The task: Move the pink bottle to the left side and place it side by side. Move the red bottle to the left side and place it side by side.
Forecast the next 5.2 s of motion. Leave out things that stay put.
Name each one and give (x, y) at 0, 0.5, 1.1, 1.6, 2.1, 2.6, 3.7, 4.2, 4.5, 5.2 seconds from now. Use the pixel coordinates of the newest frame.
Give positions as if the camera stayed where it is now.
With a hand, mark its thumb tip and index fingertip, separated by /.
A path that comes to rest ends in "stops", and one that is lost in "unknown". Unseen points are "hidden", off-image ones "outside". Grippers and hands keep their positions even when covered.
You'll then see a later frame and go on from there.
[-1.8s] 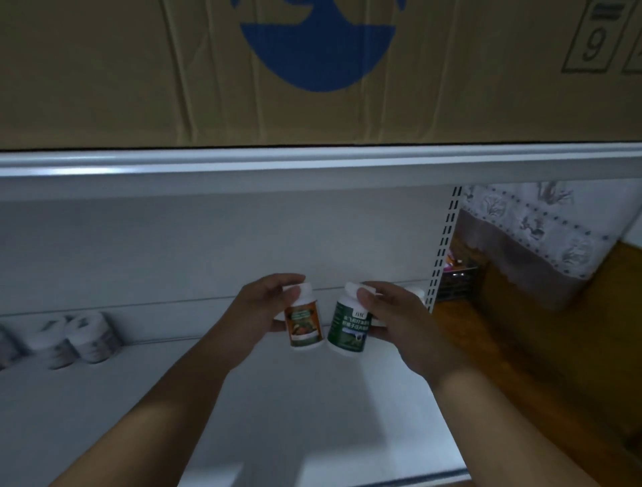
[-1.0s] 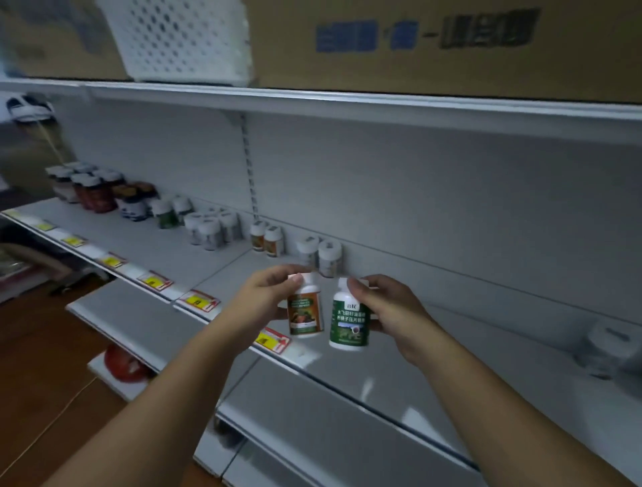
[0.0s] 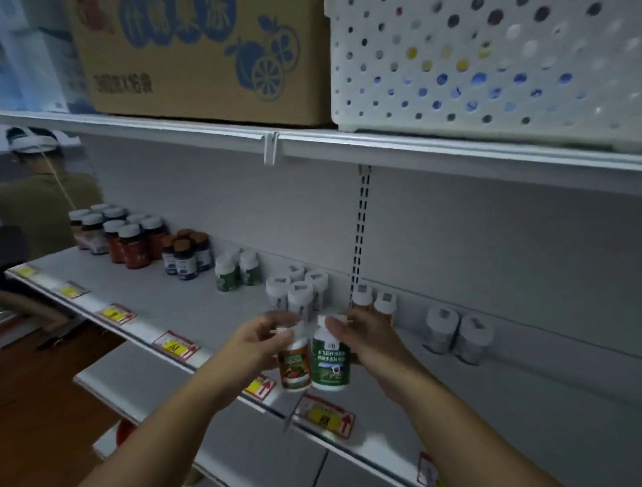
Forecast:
small orange-label bottle: (294, 359) (343, 324) (355, 318) stops
green-label bottle: (331, 354) (386, 347) (359, 336) (225, 277) (233, 277) hidden hidden hidden hidden hidden
left hand: (292, 330)/(301, 320) (348, 313)/(351, 307) (332, 281)/(340, 275) (200, 249)/(199, 251) (176, 259)/(182, 246) (274, 252)/(296, 237) outside outside outside outside
right hand: (326, 317)/(326, 319) (383, 315)/(386, 320) (358, 309)/(362, 310) (216, 264)/(224, 266) (223, 265)/(236, 264) (298, 290)/(319, 257) outside outside outside outside

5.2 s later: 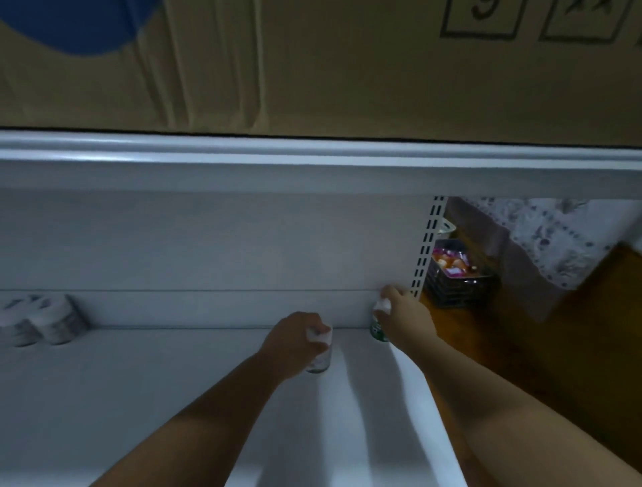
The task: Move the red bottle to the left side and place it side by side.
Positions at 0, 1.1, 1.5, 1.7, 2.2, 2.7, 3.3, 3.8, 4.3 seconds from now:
white bottle with gold-trimmed label: (319, 349) outside outside outside outside outside outside hidden hidden
green-label bottle: (381, 319) (75, 410) outside outside outside outside outside outside outside
left hand: (329, 345)/(327, 330) outside outside outside outside outside outside outside outside
right hand: (381, 308)/(382, 301) (69, 367)/(49, 367) outside outside outside outside outside outside outside

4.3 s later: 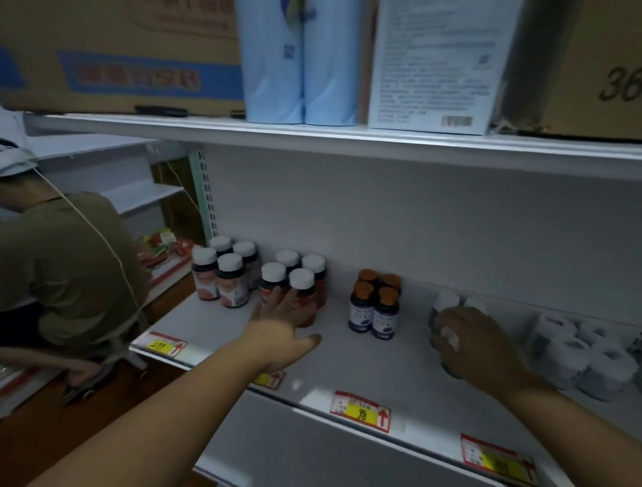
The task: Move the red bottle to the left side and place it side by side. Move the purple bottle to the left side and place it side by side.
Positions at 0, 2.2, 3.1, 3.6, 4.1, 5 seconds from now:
pink-label bottle: (206, 273) (202, 269) (197, 266) (191, 262) (192, 264) (206, 271)
left hand: (324, 334)/(314, 299) (199, 258)/(216, 265) (191, 245)/(212, 252) (202, 249)/(206, 250) (205, 252)/(202, 253) (204, 248)/(219, 258)
right hand: (438, 334)/(443, 343) (242, 267)/(240, 268) (240, 256)/(253, 268) (232, 255)/(241, 268) (232, 258)/(241, 270) (252, 256)/(241, 258)

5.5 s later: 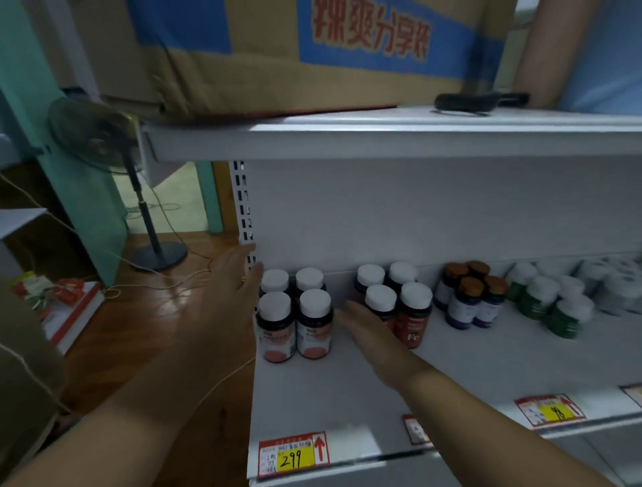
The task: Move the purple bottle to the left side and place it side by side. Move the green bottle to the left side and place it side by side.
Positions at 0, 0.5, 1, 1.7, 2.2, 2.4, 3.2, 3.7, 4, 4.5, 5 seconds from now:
red Fe bottle: (380, 304) (380, 304) (378, 315) (376, 317) (379, 318) (380, 317) (377, 318) (382, 317) (388, 316) stops
left hand: (261, 259)/(260, 246) (378, 295)/(373, 274) (394, 336)/(383, 301) (354, 284)/(347, 291) (357, 294)/(371, 296) (356, 294)/(366, 293) (352, 297)/(356, 295) (398, 334)/(380, 312) (424, 321)/(401, 289) (395, 310)/(368, 287) (400, 329)/(394, 300)
right hand: (334, 306)/(331, 297) (421, 299)/(426, 281) (404, 329)/(410, 304) (432, 285)/(417, 282) (413, 289)/(397, 287) (416, 290)/(399, 289) (420, 289)/(402, 288) (428, 339)/(433, 320) (459, 327)/(456, 311) (491, 326)/(486, 318) (413, 331)/(425, 325)

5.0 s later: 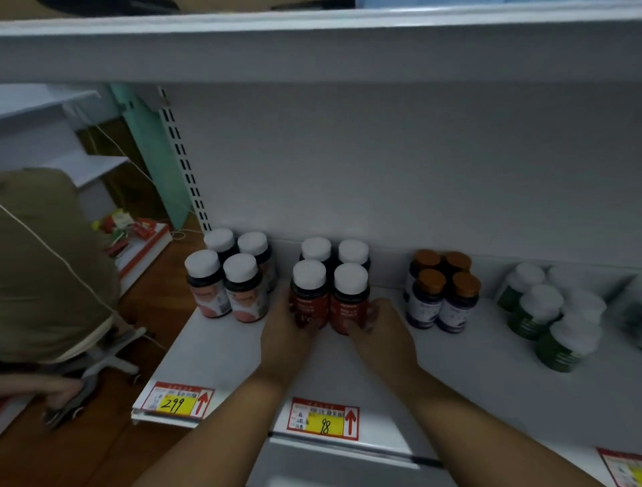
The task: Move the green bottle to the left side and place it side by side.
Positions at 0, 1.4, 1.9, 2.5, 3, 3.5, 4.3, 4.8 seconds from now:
left hand: (324, 311)/(314, 279) (433, 280)/(400, 266) (427, 316)/(417, 293) (405, 270)/(406, 274) (409, 267)/(422, 268) (437, 253)/(427, 235) (548, 278)/(546, 259) (537, 274)/(504, 276)
right hand: (341, 317)/(361, 313) (476, 282)/(456, 287) (449, 316)/(451, 300) (480, 283)/(465, 274) (469, 278)/(444, 273) (482, 282)/(497, 265) (628, 322)/(624, 300) (595, 284)/(561, 286)

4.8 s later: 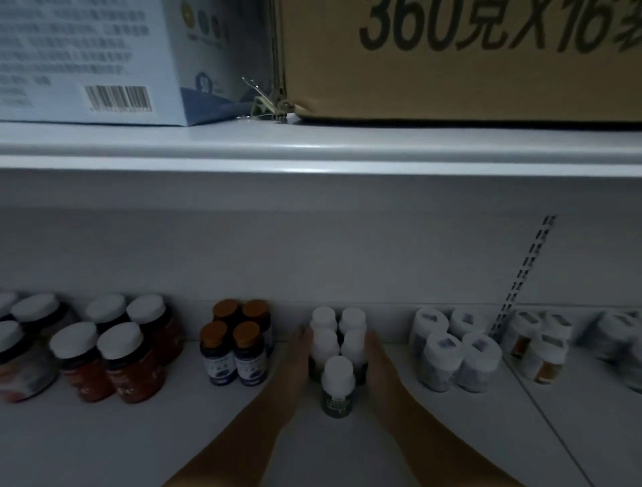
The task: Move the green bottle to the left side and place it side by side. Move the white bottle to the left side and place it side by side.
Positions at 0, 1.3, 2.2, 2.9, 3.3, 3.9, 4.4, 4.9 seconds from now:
green-label bottle: (338, 387) (337, 385) (318, 384) stops
left hand: (310, 319)/(308, 320) (298, 342)/(309, 342) (305, 354)/(321, 344) (311, 334)/(318, 328) (312, 322)/(309, 324) (316, 309)/(313, 274) (421, 343)/(415, 301) (460, 378)/(445, 357)
right hand: (359, 324)/(355, 326) (345, 402)/(343, 392) (329, 388)/(334, 394) (350, 332)/(357, 323) (357, 333)/(368, 325) (409, 338)/(420, 315) (502, 362)/(509, 337) (473, 380)/(493, 384)

